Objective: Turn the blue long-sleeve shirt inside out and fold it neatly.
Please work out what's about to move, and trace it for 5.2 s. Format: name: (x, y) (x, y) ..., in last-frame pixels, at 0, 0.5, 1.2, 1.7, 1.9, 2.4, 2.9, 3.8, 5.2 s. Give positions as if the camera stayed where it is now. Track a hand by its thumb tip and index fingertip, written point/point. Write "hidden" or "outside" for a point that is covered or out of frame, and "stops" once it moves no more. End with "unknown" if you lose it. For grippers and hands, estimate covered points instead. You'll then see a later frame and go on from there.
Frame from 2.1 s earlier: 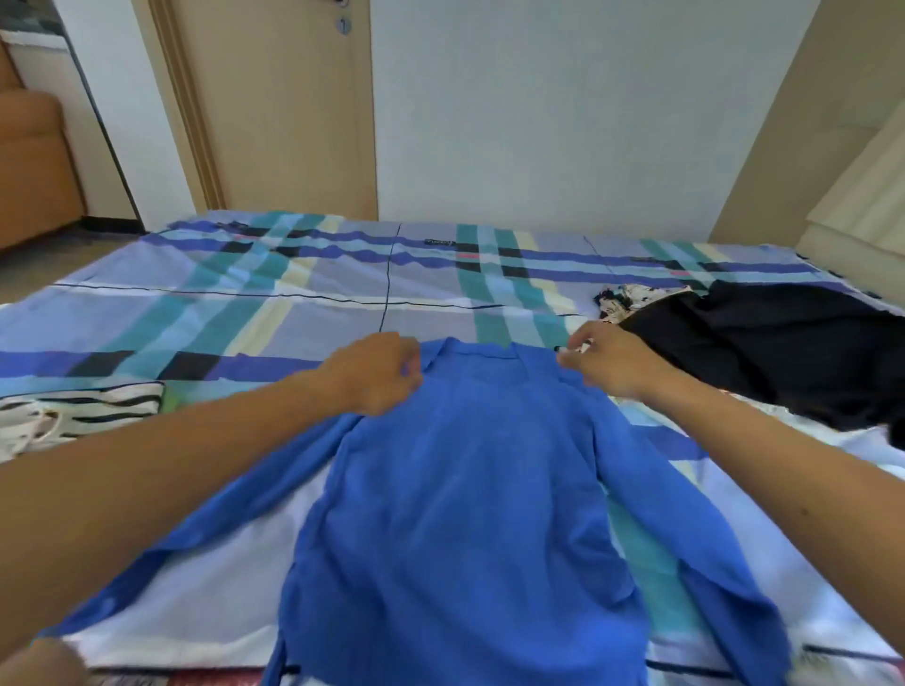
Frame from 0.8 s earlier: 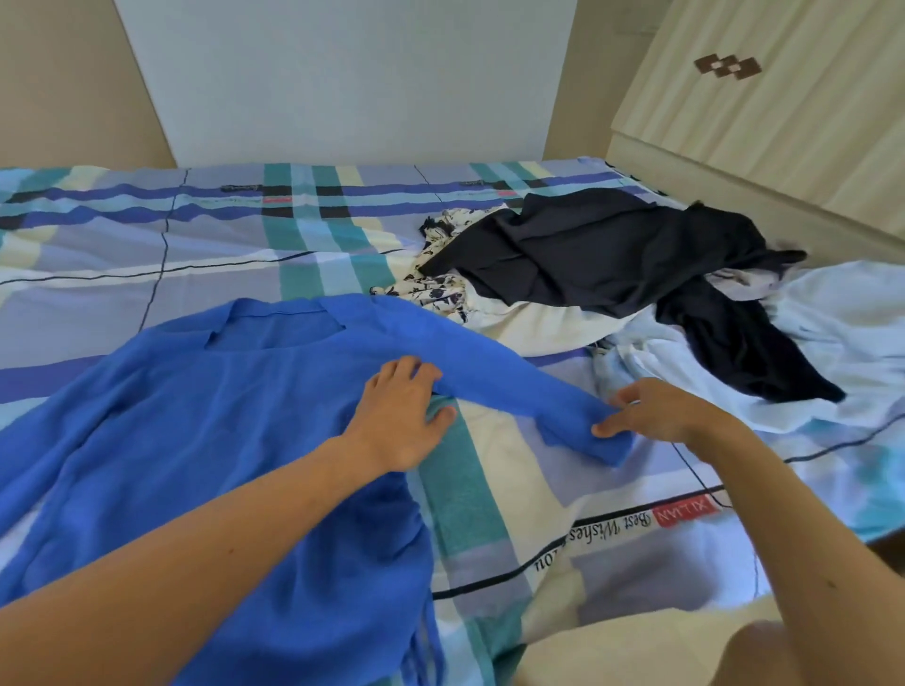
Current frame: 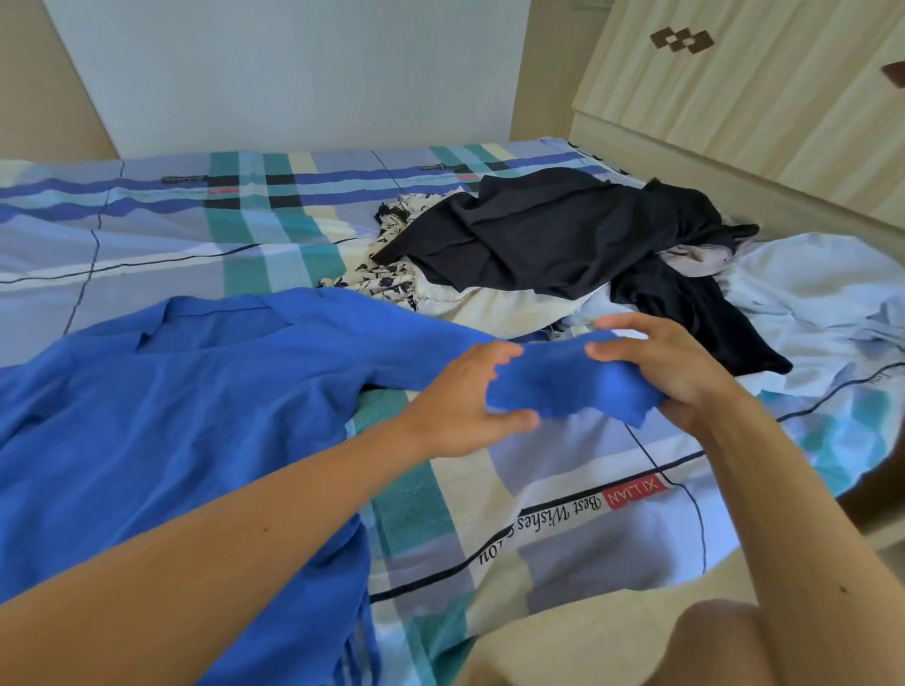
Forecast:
blue long-sleeve shirt: (177, 453) (196, 513) (196, 491) (167, 500) (164, 512) (81, 511) (28, 525) (140, 493) (239, 468)
left hand: (534, 412)/(522, 350) (360, 267)/(357, 269) (61, 365)/(58, 394) outside outside outside outside outside (75, 333)/(41, 360)
right hand: (589, 352)/(592, 331) (469, 282)/(456, 283) (340, 383)/(337, 370) (171, 442)/(153, 416) (76, 464)/(63, 437) (10, 445)/(43, 402) outside outside/(20, 398) (377, 341)/(377, 313)

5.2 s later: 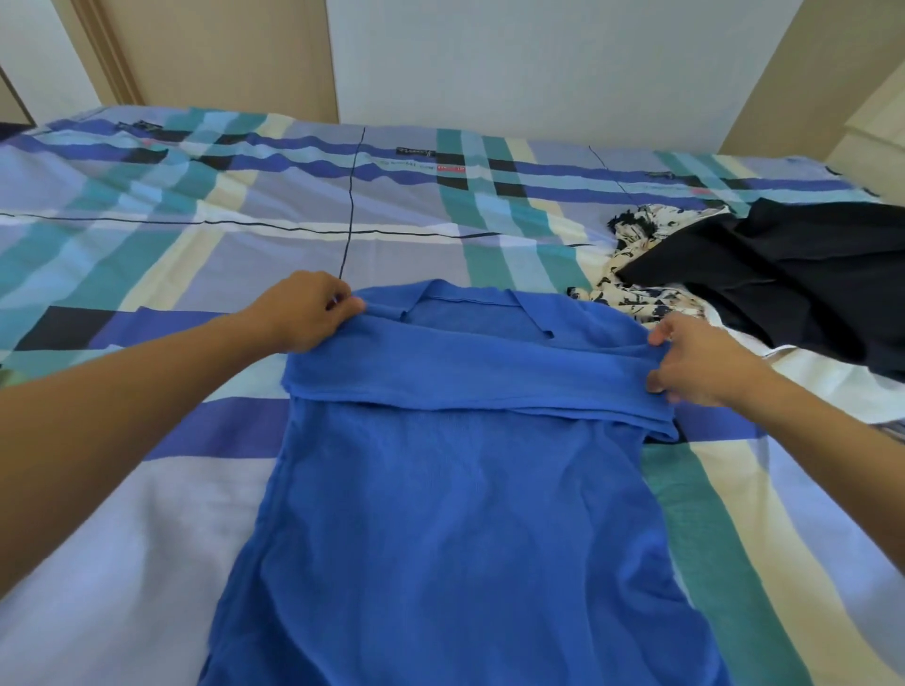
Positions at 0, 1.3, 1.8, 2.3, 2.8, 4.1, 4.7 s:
blue long-sleeve shirt: (467, 474) (415, 402) (422, 384) (424, 376) (420, 395) (428, 423) (422, 416)
left hand: (365, 300)/(336, 321) (357, 613)/(364, 506) (282, 456)/(259, 492) (233, 500)/(250, 476) (177, 537)/(192, 523) (355, 328)/(344, 253) (329, 259)/(313, 244)
right hand: (653, 382)/(656, 348) (563, 538)/(545, 414) (591, 417)/(595, 432) (620, 434)/(623, 406) (622, 455)/(636, 448) (492, 341)/(504, 262) (521, 264)/(538, 254)

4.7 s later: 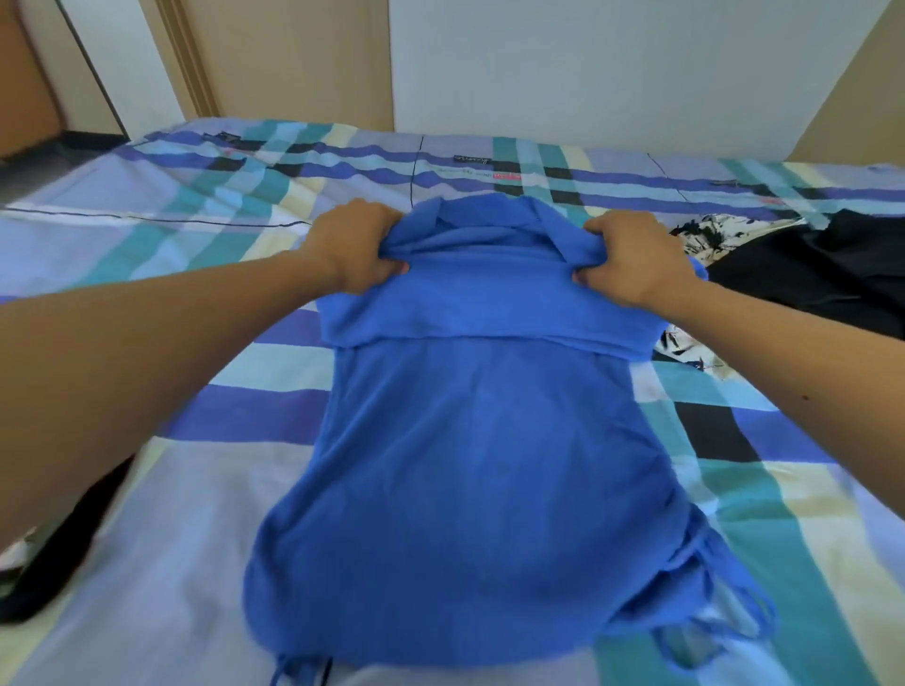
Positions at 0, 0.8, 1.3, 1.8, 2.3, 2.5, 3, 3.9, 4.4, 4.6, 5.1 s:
blue long-sleeve shirt: (481, 417) (534, 633) (523, 567) (530, 522) (431, 658) (415, 591) (355, 530) (347, 564) (353, 569) (368, 522) (334, 539)
left hand: (401, 262)/(387, 248) (371, 488)/(350, 470) (379, 400)/(367, 383) (573, 595)/(578, 488) (496, 367)/(501, 407) (452, 434)/(432, 421) (331, 392)/(304, 365) (339, 445)/(343, 388) (389, 453)/(372, 426) (368, 538)/(353, 442) (331, 438)/(258, 396)
right hand: (587, 272)/(606, 262) (651, 456)/(675, 438) (641, 464)/(633, 419) (683, 506)/(651, 405) (589, 498)/(532, 356) (562, 414)/(524, 374) (454, 629)/(433, 580) outside (416, 407)/(418, 363) (385, 400)/(397, 363) (426, 455)/(462, 381)

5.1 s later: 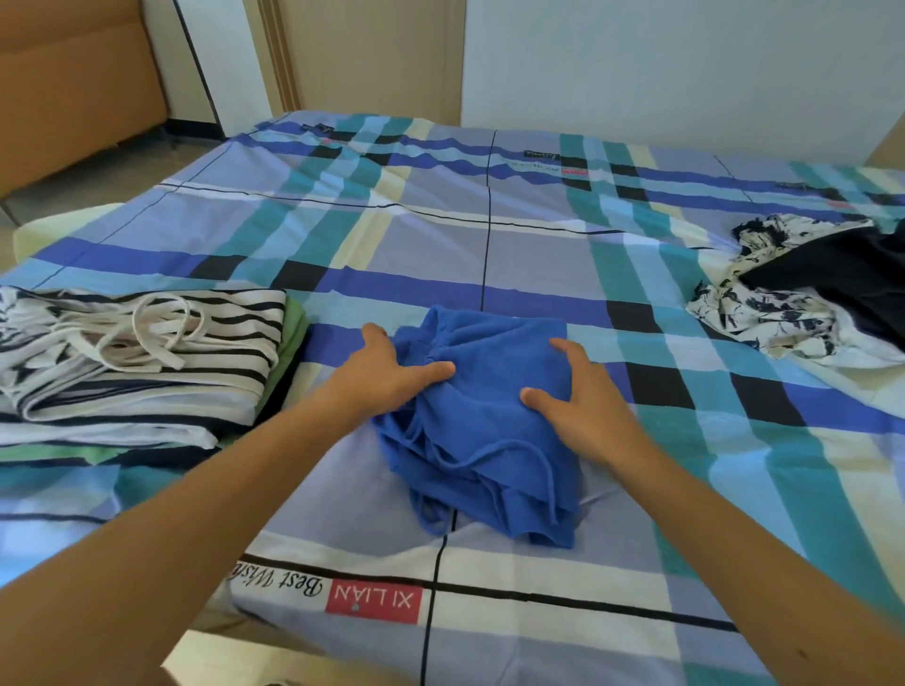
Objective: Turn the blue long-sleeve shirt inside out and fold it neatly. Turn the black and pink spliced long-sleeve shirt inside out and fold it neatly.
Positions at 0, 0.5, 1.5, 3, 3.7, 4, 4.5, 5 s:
blue long-sleeve shirt: (481, 417) (487, 415) (35, 346) (384, 304) stops
black and pink spliced shirt: (848, 276) (848, 276) (848, 276) (848, 276) (848, 276) outside outside (889, 303)
left hand: (452, 366)/(388, 335) (479, 363)/(437, 332) outside (597, 284)/(591, 275) (691, 374)/(677, 348) (679, 395)/(681, 362) (634, 335)/(636, 372) (504, 305)/(519, 296)
right hand: (520, 389)/(549, 336) (527, 398)/(537, 330) (171, 281)/(160, 228) (634, 281)/(640, 249) (865, 358)/(878, 340) (824, 313)/(861, 298) (641, 403)/(589, 416) (800, 423)/(787, 320)

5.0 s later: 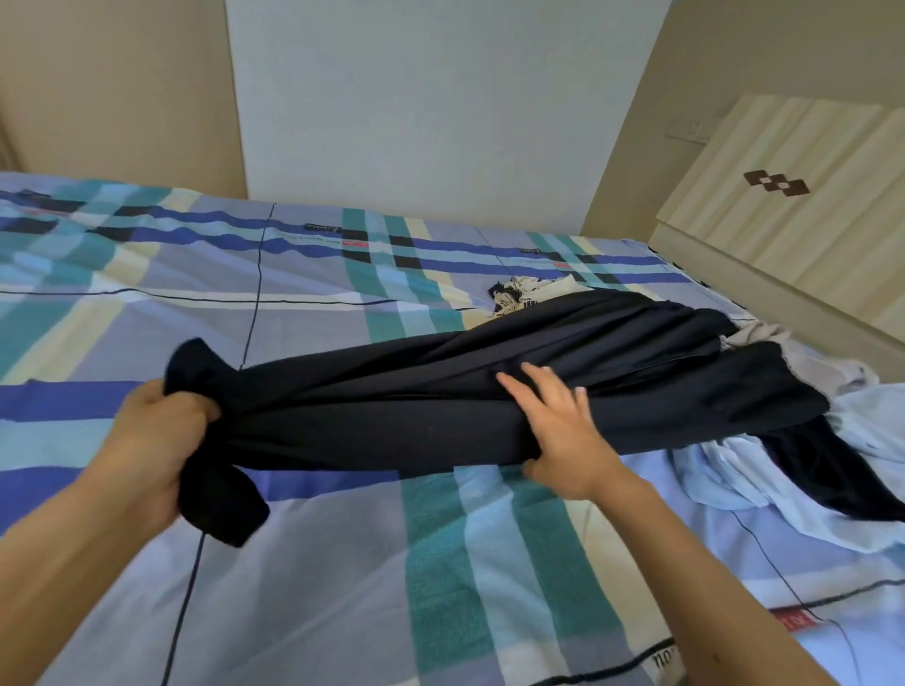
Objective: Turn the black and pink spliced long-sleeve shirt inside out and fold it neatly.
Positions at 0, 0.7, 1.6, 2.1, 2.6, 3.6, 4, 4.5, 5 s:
black and pink spliced shirt: (495, 389) (484, 458) (314, 459) (299, 481) (361, 537) (277, 606) (305, 572) (272, 575) (238, 615)
left hand: (209, 419)/(225, 406) (385, 532)/(361, 381) (250, 431)/(233, 380) (387, 515)/(399, 494) (261, 364)/(299, 385) (385, 547)/(412, 514) (278, 389)/(333, 396) (251, 375)/(236, 404) (387, 557)/(374, 431)
right hand: (529, 464)/(505, 377) (348, 484)/(332, 463) (484, 478)/(479, 443) (386, 543)/(400, 415) (521, 464)/(495, 394) (473, 394)/(477, 387) (403, 503)/(432, 370) (437, 471)/(435, 462) (469, 503)/(422, 453)

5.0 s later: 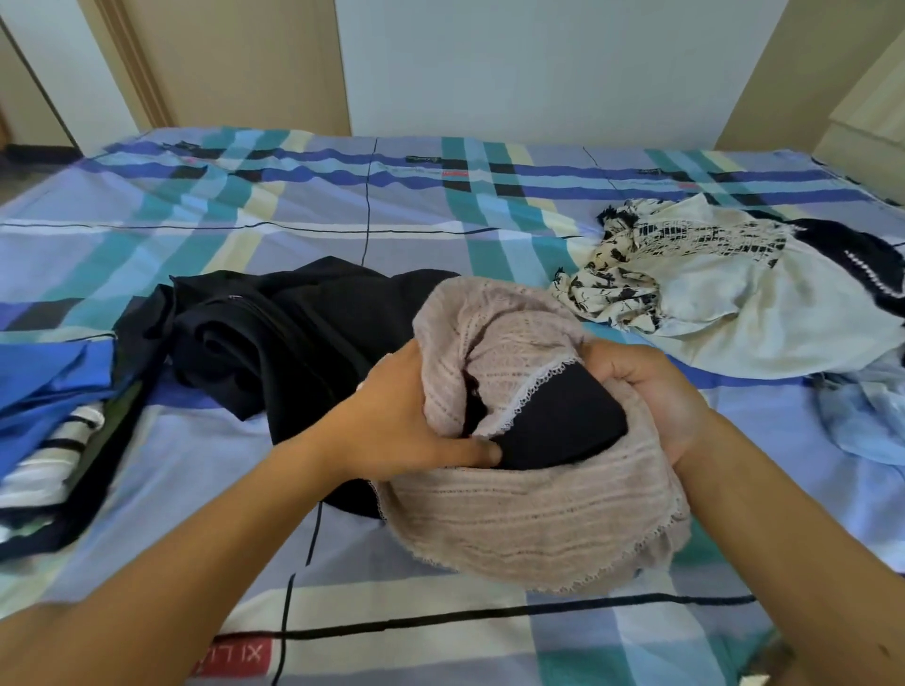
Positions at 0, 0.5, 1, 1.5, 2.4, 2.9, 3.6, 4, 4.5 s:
black and pink spliced shirt: (424, 389) (440, 397) (420, 383) (435, 399) (459, 366) (469, 394) (462, 385) (494, 242) (503, 195)
left hand: (499, 449)/(484, 340) (449, 405)/(451, 389) (394, 305)/(410, 292) (419, 349)/(443, 343) (424, 346)/(435, 317) (505, 446)/(465, 336) (464, 431)/(386, 295) (369, 316)/(385, 311) (274, 17)/outside
right hand: (586, 403)/(532, 362) (588, 360)/(610, 300) (487, 427)/(476, 385) (438, 439)/(461, 403) (616, 181)/(591, 186) (589, 300)/(590, 267) (587, 317)/(596, 332) outside/(659, 6) (818, 112)/(787, 119)

